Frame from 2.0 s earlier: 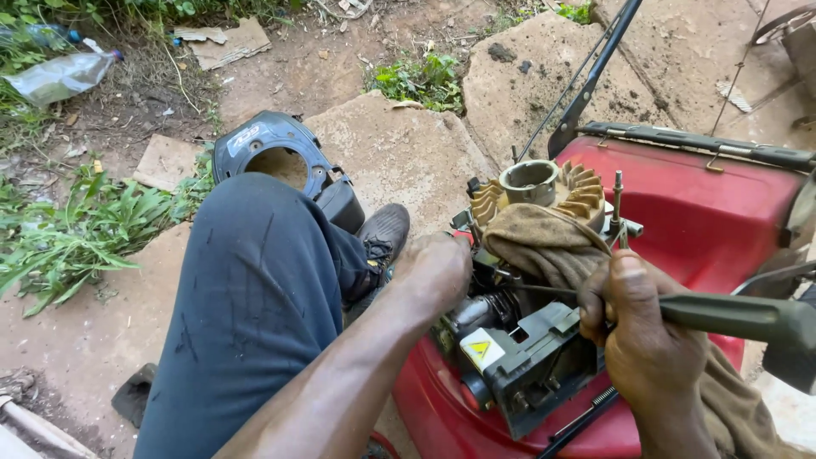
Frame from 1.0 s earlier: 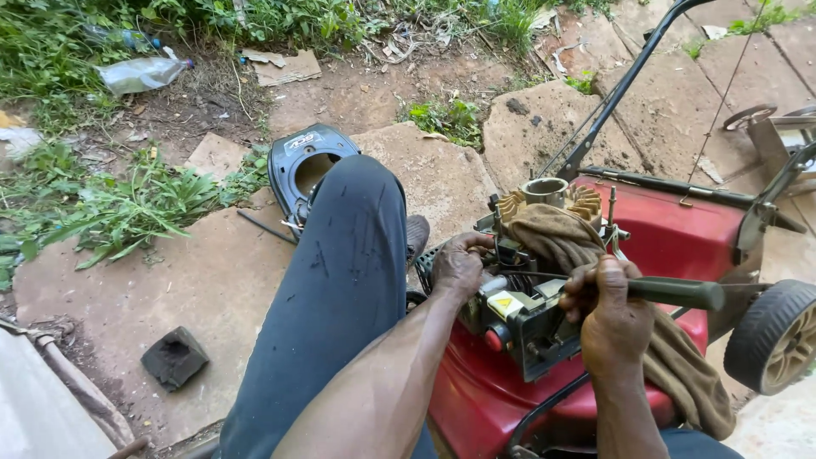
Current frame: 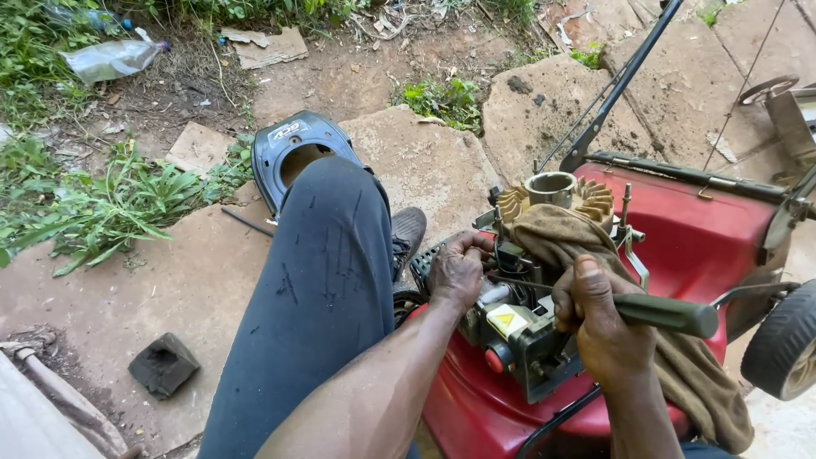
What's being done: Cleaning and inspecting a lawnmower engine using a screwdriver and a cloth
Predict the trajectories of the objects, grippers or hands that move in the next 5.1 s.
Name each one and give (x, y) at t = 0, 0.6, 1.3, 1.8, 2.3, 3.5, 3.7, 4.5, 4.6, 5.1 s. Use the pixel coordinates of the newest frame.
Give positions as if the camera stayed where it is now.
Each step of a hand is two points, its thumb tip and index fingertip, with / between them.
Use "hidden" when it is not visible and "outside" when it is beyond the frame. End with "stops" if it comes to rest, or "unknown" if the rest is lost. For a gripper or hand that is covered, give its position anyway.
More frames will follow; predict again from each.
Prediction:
long screwdriver with dark green handle: (604, 301) (601, 275) (609, 297) (604, 299) (662, 307) (641, 307) (662, 303) (681, 276) (668, 277) (645, 285)
right hand: (590, 260)/(563, 304) (570, 236)/(557, 290) (585, 258)/(569, 301) (580, 262)/(562, 303) (645, 259)/(618, 307) (622, 301)/(601, 305) (648, 285)/(622, 292) (665, 252)/(657, 260) (646, 256)/(634, 265) (623, 263)/(613, 269)

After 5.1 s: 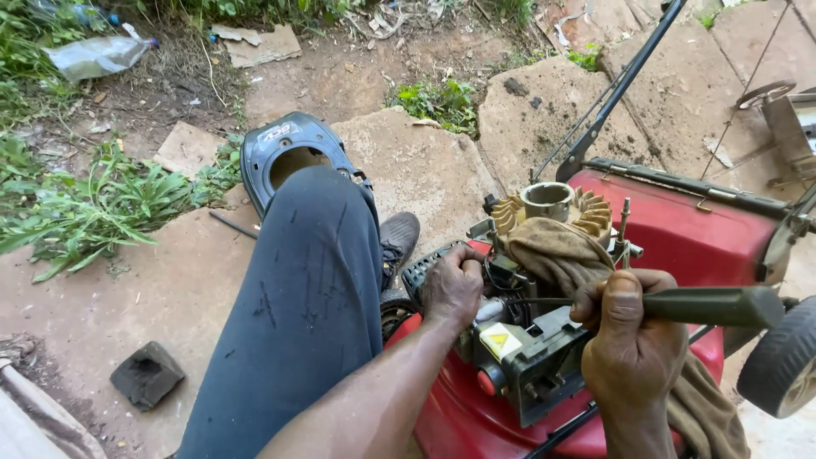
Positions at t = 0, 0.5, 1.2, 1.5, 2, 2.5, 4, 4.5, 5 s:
long screwdriver with dark green handle: (644, 303) (643, 301) (699, 314) (734, 347) (735, 374) (704, 424) (683, 446) (681, 452) (681, 457)
brown cloth rag: (581, 266) (581, 266) (581, 266) (581, 266) (581, 266) (679, 329) (636, 331) (678, 376) (688, 406)
red push lawnmower: (594, 287) (594, 287) (594, 287) (594, 287) (594, 287) (594, 287) (594, 287) (594, 287) (636, 333)
left hand: (468, 263)/(481, 264) (469, 262)/(481, 266) (469, 259)/(481, 266) (469, 259)/(483, 267) (475, 261)/(484, 267) (479, 261)/(487, 269) (481, 275)/(485, 276) (488, 255)/(470, 255) (504, 276)/(488, 293)
right hand: (621, 280)/(611, 284) (612, 284)/(600, 293) (722, 284)/(700, 289) outside/(807, 330) (708, 355)/(685, 368) (682, 405)/(656, 412) (683, 428)/(688, 421) (670, 434)/(661, 448) (677, 444)/(657, 453)

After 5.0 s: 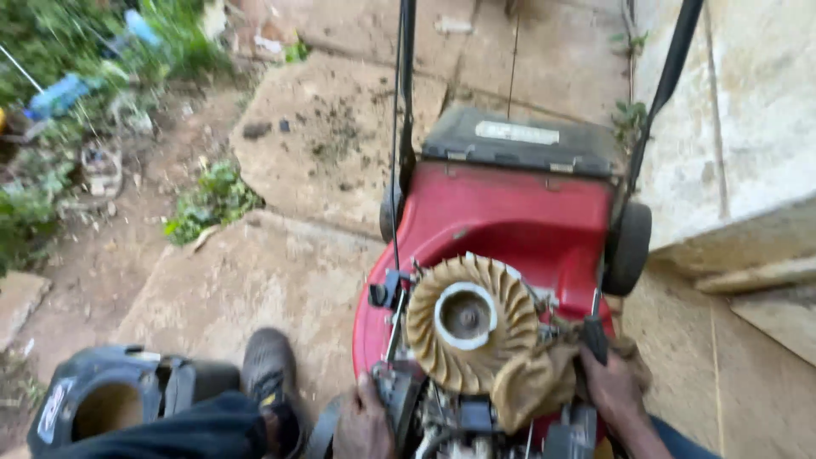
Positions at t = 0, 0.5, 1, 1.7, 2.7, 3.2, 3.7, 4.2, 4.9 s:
long screwdriver with dark green handle: (597, 352) (589, 357) (591, 360) outside outside outside outside outside outside
brown cloth rag: (548, 376) (561, 386) (573, 400) hidden (483, 442) (505, 414) outside outside outside
red push lawnmower: (491, 306) (487, 315) (492, 319) (545, 383) stops
left hand: (363, 382)/(372, 393) (382, 380)/(383, 386) (406, 380)/(401, 379) (512, 393)/(489, 347) (429, 365)/(451, 364) (457, 344)/(472, 342) (398, 379)/(397, 371) (385, 391)/(376, 387) (401, 394)/(386, 379)
right hand: (585, 349)/(585, 360) (580, 359)/(580, 356) (581, 368)/(584, 368) outside outside outside outside outside outside

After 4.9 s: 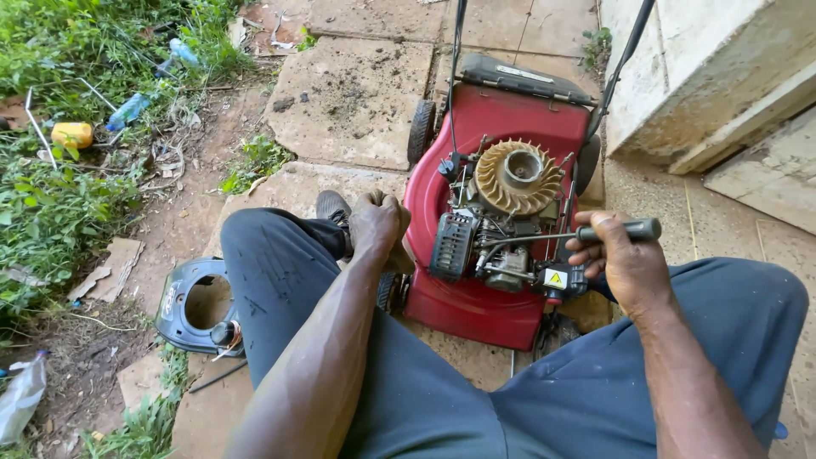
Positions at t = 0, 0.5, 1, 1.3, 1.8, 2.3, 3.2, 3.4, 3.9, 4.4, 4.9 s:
long screwdriver with dark green handle: (575, 235) (571, 247) (567, 248) (566, 249) (566, 244) (549, 250) (526, 249) (513, 248) (556, 247) (551, 238) (541, 237)
brown cloth rag: (396, 237) (408, 220) (418, 228) (421, 229) (465, 254) (447, 244) (456, 244) (456, 244) (465, 251) (457, 250) (450, 246)
left hand: (390, 200)/(383, 203) (406, 205)/(404, 207) (422, 210)/(419, 214) (425, 214)/(420, 215) (484, 229)/(481, 228) (434, 223)/(430, 224) (504, 284)/(493, 269) (504, 298)/(497, 275) (491, 285)/(493, 277) (489, 280)/(491, 272) (483, 267)/(477, 264)
right hand: (598, 220)/(579, 218) (575, 239)/(575, 237) (570, 242)/(569, 242) (571, 243)/(569, 243) (565, 234)/(562, 235) (548, 242)/(546, 241) (528, 238)/(524, 242) (512, 240)/(507, 240) (552, 241)/(550, 235) (552, 224)/(549, 226) (544, 228)/(534, 230)

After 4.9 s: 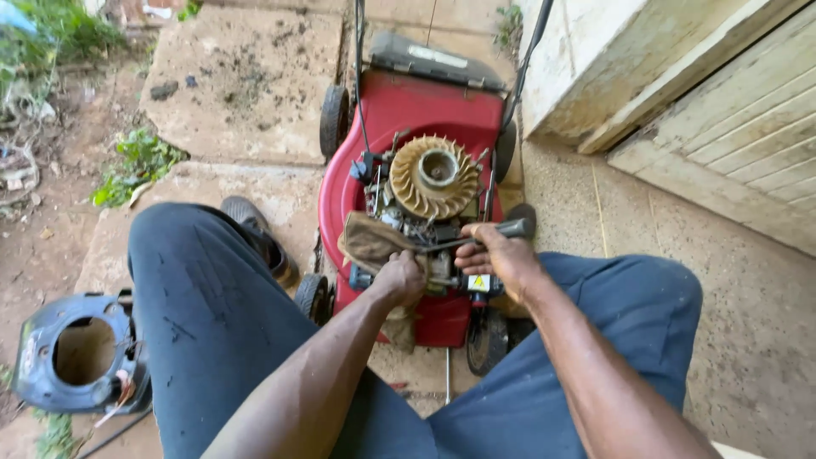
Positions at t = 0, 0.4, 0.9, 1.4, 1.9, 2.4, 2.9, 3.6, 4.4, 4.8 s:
long screwdriver with dark green handle: (474, 240) (472, 241) (541, 226) (538, 210) (526, 211) (528, 207) (531, 211) (529, 206) (517, 212) (500, 213)
brown cloth rag: (383, 252) (388, 250) (378, 247) (372, 249) (371, 248) (372, 250) (376, 249) (382, 252) (366, 248) (358, 229)
left hand: (419, 271)/(412, 268) (424, 273)/(424, 270) (427, 271)/(407, 267) (425, 271)/(405, 272) (403, 265)/(397, 268) (390, 255)/(387, 265) (418, 270)/(412, 245) (420, 271)/(413, 275) (366, 225)/(360, 223) (381, 207)/(381, 188)
right hand: (477, 232)/(467, 232) (470, 231)/(464, 236) (554, 213)/(540, 217) (552, 190)/(535, 199) (526, 191)/(514, 202) (531, 189)/(521, 198) (535, 191)/(528, 202) (538, 189)/(529, 197) (527, 187)/(515, 202) (504, 188)/(496, 204)

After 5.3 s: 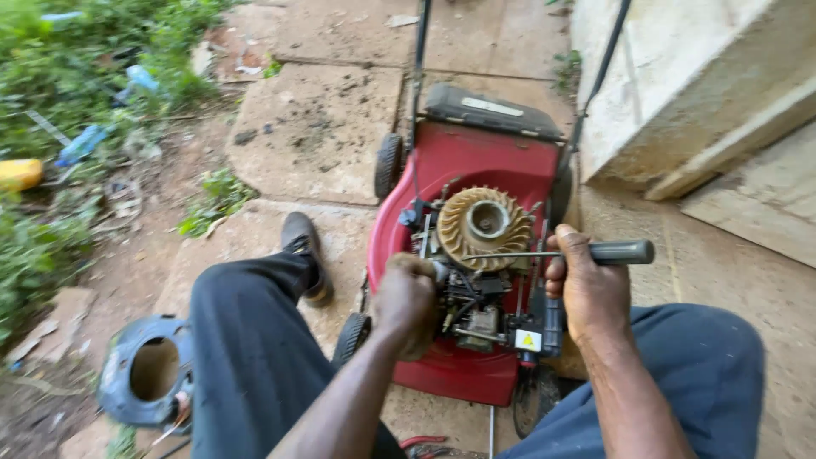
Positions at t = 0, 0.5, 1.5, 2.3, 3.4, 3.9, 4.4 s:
long screwdriver with dark green handle: (560, 254) (536, 263) (473, 260) (461, 269) (483, 275) (458, 270) (477, 270)
brown cloth rag: (423, 312) (422, 297) (400, 277) (402, 295) (406, 291) (400, 294) (409, 301)
left hand: (421, 277)/(425, 276) (433, 249)/(438, 236) (377, 232)/(382, 239) (396, 249)/(387, 244) (379, 225)/(376, 238) (393, 225)/(392, 231) (404, 249)/(399, 256)
right hand: (561, 231)/(552, 244) (534, 249)/(525, 259) (467, 254)/(460, 256) (459, 256)/(452, 269) (465, 271)/(455, 278) (449, 264)/(443, 264) (465, 266)/(455, 267)

